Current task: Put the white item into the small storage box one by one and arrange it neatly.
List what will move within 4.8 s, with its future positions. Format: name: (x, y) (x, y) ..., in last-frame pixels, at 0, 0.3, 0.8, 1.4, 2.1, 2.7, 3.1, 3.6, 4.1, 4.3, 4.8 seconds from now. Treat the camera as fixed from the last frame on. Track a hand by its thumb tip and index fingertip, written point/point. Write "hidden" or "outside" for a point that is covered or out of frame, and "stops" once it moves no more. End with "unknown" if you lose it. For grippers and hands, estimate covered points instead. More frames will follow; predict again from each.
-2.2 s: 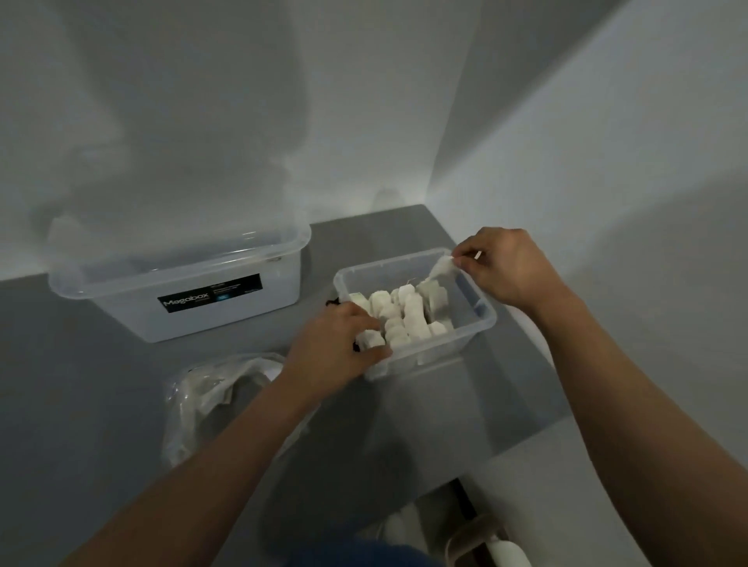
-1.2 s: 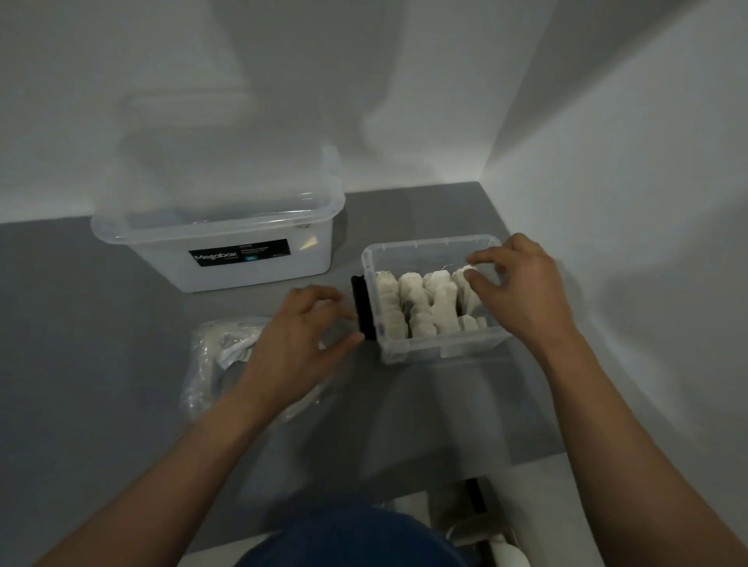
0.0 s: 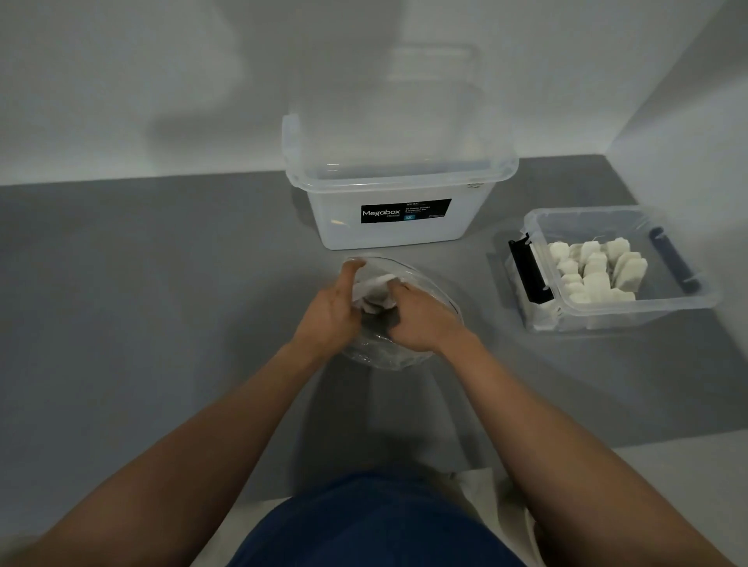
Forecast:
clear plastic zip bag: (392, 313) (400, 315) (403, 311) (415, 310) stops
white tea bag: (376, 292) (379, 297) (403, 308) (430, 256) (535, 254) (597, 254) (664, 224) (584, 268) (546, 246) (546, 249) hidden
white tea bag: hidden hidden (400, 306) (420, 261) (480, 259) (558, 255) (565, 263) (537, 256) (546, 263) (551, 264) (595, 245)
left hand: (348, 309)/(361, 267) (360, 313)/(369, 264) (383, 310)/(377, 271) (427, 262)/(442, 266) (495, 267)/(505, 261) (585, 279)/(585, 259) (581, 292)/(579, 260) (546, 278)/(547, 260) (552, 286)/(554, 272) (557, 284)/(559, 273) (591, 265)/(590, 251)
right hand: (387, 323)/(385, 296) (390, 305)/(387, 302) (415, 312)/(404, 306) (425, 278)/(435, 263) (558, 252)/(548, 247) (619, 233)/(604, 228) (687, 199)/(669, 200) (587, 257)/(581, 264) (554, 227)/(549, 234) (556, 231)/(551, 227) (613, 231)/(600, 228)

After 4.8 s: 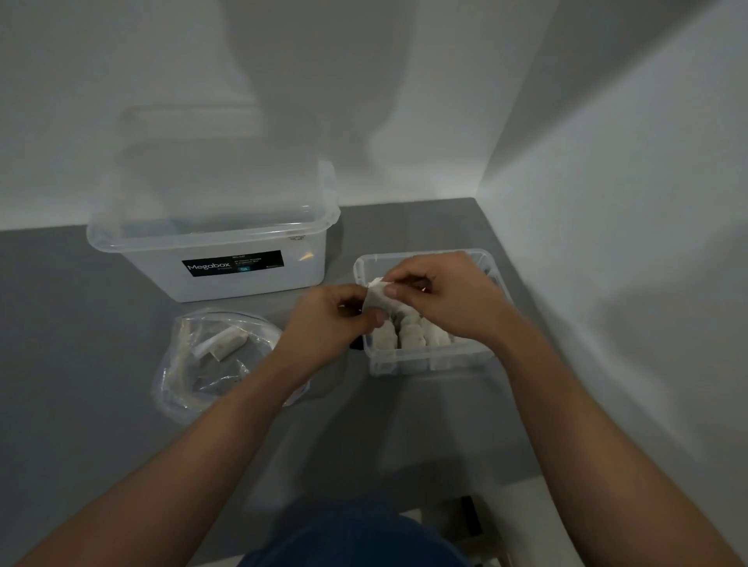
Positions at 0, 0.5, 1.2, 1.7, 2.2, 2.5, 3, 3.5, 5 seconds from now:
clear plastic zip bag: (224, 365) (224, 365) (224, 365) (226, 359) (218, 369) (220, 366) (208, 365) (210, 368) (205, 364)
white tea bag: (228, 344) (228, 344) (228, 344) (228, 344) (220, 348) (210, 344) (210, 351) (218, 354) (410, 260)
left hand: (382, 316)/(383, 301) (393, 351)/(371, 298) (287, 341)/(278, 323) (184, 369)/(194, 317) (170, 369)/(186, 347) (187, 372)/(197, 340) (201, 379)/(187, 332) (186, 355)/(192, 369) (379, 357)/(361, 292)
right hand: (390, 284)/(383, 281) (393, 284)/(392, 281) (346, 278)/(349, 267) (250, 369)/(252, 357) (210, 358)/(220, 349) (202, 344)/(212, 352) (207, 354)/(199, 347) (200, 373)/(205, 338) (416, 252)/(414, 250)

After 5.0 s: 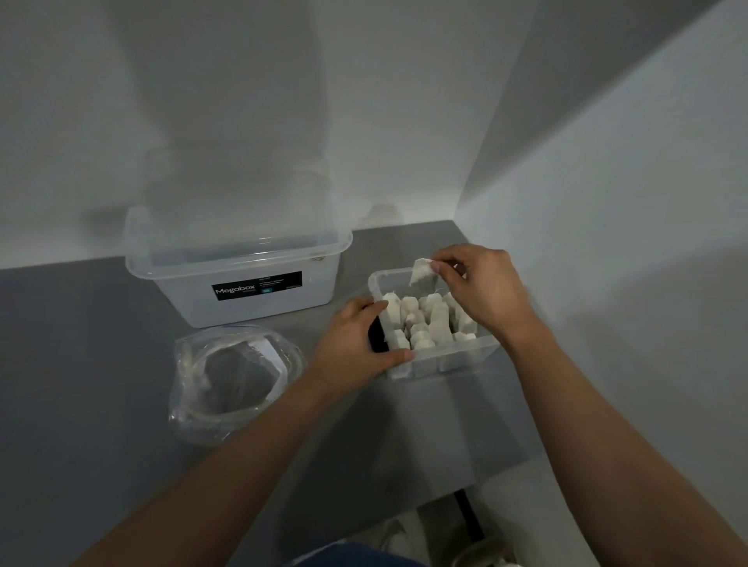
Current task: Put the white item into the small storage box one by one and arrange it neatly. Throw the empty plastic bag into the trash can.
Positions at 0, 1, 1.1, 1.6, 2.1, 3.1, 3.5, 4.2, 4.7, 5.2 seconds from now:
small clear storage box with black latches: (435, 323) (435, 323) (435, 323) (442, 312) (415, 258) (399, 222) stops
clear plastic zip bag: (234, 383) (234, 383) (234, 383) (234, 383) (234, 383) (234, 383) (234, 383) (258, 362) (315, 345) (417, 382)
white tea bag: (422, 271) (458, 304) (460, 297) (460, 297) (460, 297) (460, 297) (460, 297) hidden hidden hidden
left hand: (412, 353)/(385, 301) (418, 352)/(385, 302) (417, 353)/(387, 309) (423, 353)/(387, 310) (392, 284)/(363, 255) (391, 258)/(363, 225) (326, 349)/(337, 331) (226, 388)/(218, 340) (276, 359)/(292, 321) (432, 379)/(422, 363)
right hand: (436, 261)/(432, 260) (458, 280)/(455, 280) (489, 283)/(491, 271) (490, 340)/(504, 291) (454, 268)/(465, 238) (430, 240)/(450, 212) (378, 327)/(386, 294) (305, 392)/(300, 384) (329, 344)/(342, 331) (432, 394)/(419, 359)

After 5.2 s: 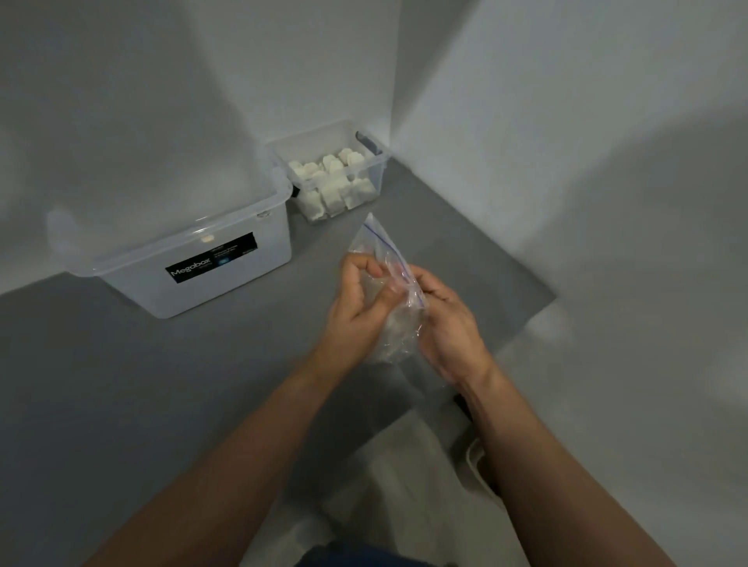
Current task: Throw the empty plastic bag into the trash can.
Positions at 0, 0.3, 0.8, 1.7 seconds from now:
clear plastic zip bag: (388, 292) (475, 294) (618, 406) (502, 470)
left hand: (399, 282)/(387, 271) (467, 290)/(451, 231) (616, 396)/(610, 375) (481, 478)/(484, 443)
right hand: (403, 296)/(385, 271) (520, 341)/(550, 305) (617, 411)/(614, 386) (513, 480)/(512, 481)

